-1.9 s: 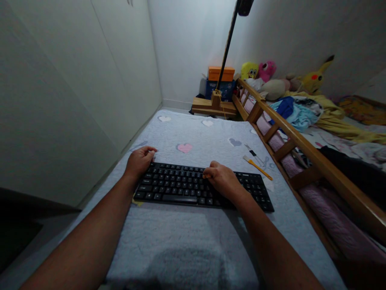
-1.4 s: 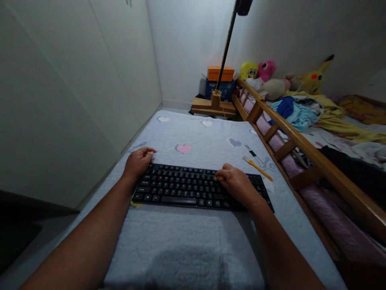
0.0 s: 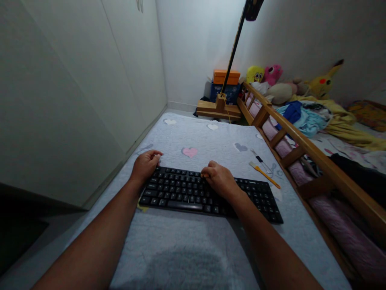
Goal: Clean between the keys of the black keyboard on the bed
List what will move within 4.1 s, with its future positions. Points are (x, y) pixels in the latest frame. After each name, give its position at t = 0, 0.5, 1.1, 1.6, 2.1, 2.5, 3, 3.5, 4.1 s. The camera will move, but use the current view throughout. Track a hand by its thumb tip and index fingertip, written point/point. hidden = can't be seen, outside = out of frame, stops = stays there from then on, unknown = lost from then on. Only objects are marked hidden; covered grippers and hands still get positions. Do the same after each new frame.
small orange cloth: (203, 176) (214, 177) (232, 179) (241, 180) (249, 181) (257, 182) (245, 185) (231, 193) (231, 206)
left hand: (160, 156)/(162, 156) (161, 156)/(162, 156) (161, 156)/(163, 156) (161, 156)/(163, 156) (162, 156)/(163, 156) (162, 156)/(163, 156) (160, 154)/(161, 152) (195, 183)/(199, 180) (221, 207)/(228, 194)
right hand: (205, 174)/(202, 177) (217, 176)/(213, 178) (234, 177)/(230, 180) (243, 178)/(239, 182) (252, 180)/(247, 183) (260, 181)/(255, 183) (243, 184)/(240, 186) (230, 187)/(227, 187) (231, 201)/(226, 193)

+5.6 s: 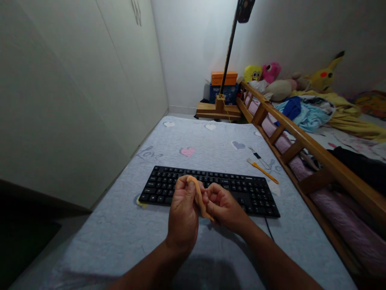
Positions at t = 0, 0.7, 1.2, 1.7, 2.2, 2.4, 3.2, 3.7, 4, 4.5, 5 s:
small orange cloth: (198, 196) (186, 193) (175, 186) (180, 185) (187, 174) (189, 176) (196, 200) (188, 200) (182, 200) (170, 199) (158, 195)
left hand: (194, 180)/(194, 185) (180, 180)/(181, 182) (171, 174)/(172, 178) (177, 176)/(176, 178) (191, 176)/(189, 177) (189, 176)/(191, 179) (195, 200)/(194, 205) (188, 199)/(184, 205) (181, 199)/(178, 205) (167, 199)/(166, 203) (156, 195)/(155, 199)
right hand: (201, 200)/(207, 200) (201, 220)/(185, 211) (201, 230)/(179, 218) (199, 241)/(177, 218) (227, 183)/(221, 184) (228, 181)/(223, 181) (233, 176)/(228, 171) (231, 179)/(225, 175) (231, 179)/(225, 175) (231, 179)/(225, 175) (246, 177)/(240, 172)

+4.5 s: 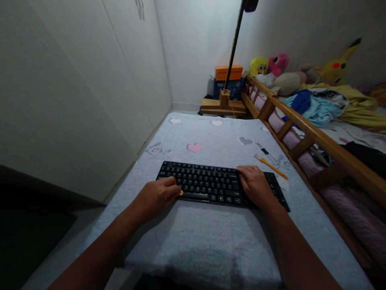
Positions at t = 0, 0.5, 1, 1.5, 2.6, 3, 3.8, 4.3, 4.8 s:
small orange cloth: (181, 193) (169, 188) (168, 189) (169, 192) (155, 188) (156, 186) (160, 177) (165, 175) (160, 170)
black keyboard: (217, 184) (217, 184) (221, 185) (220, 185) (221, 185) (220, 183) (219, 177) stops
left hand: (178, 192)/(178, 196) (167, 188)/(166, 193) (166, 189)/(167, 191) (168, 192)/(168, 195) (158, 188)/(157, 191) (158, 187)/(157, 188) (163, 176)/(161, 179) (167, 174)/(165, 177) (162, 171)/(160, 173)
right hand: (240, 174)/(233, 170) (255, 172)/(249, 167) (275, 173)/(270, 169) (274, 174)/(269, 173) (277, 175)/(270, 173) (277, 175)/(270, 172) (273, 170)/(268, 169) stops

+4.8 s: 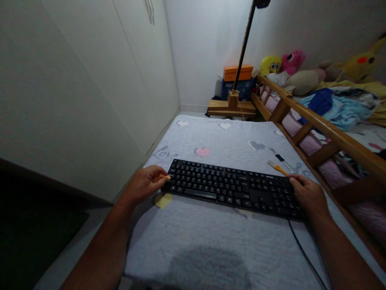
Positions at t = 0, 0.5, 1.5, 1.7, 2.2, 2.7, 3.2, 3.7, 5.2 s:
small orange cloth: (168, 177) (171, 180) (199, 189) (192, 186) (180, 183) (170, 176) (212, 188) (200, 187) (183, 174)
left hand: (169, 178)/(167, 179) (172, 180)/(170, 182) (199, 188)/(197, 192) (191, 185)/(190, 189) (180, 184)/(179, 187) (169, 176)/(169, 178) (212, 189)/(211, 191) (198, 186)/(198, 191) (183, 175)/(182, 176)

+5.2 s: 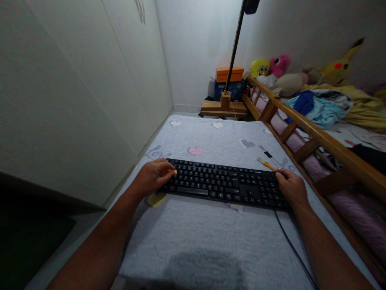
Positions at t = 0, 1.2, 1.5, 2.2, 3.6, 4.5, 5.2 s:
small orange cloth: (175, 172) (182, 178) (179, 178) (161, 175) (197, 180) (179, 177) (170, 176)
left hand: (176, 172)/(174, 175) (182, 178)/(181, 181) (178, 177)/(177, 181) (160, 174)/(159, 177) (197, 180)/(195, 184) (179, 176)/(178, 179) (172, 176)/(169, 177)

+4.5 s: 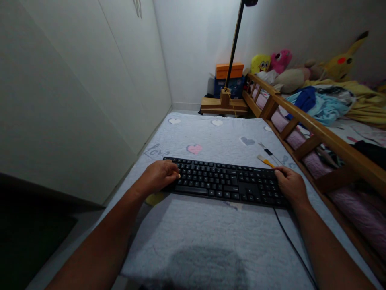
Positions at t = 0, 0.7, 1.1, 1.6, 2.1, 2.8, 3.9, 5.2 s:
small orange cloth: (178, 176) (169, 174) (165, 173) (154, 170) (179, 174) (191, 171) (196, 176) (161, 173)
left hand: (178, 175)/(177, 177) (170, 174)/(168, 176) (167, 173)/(163, 175) (155, 171)/(153, 174) (180, 174)/(179, 176) (190, 171)/(190, 173) (194, 176)/(193, 180) (162, 173)/(160, 177)

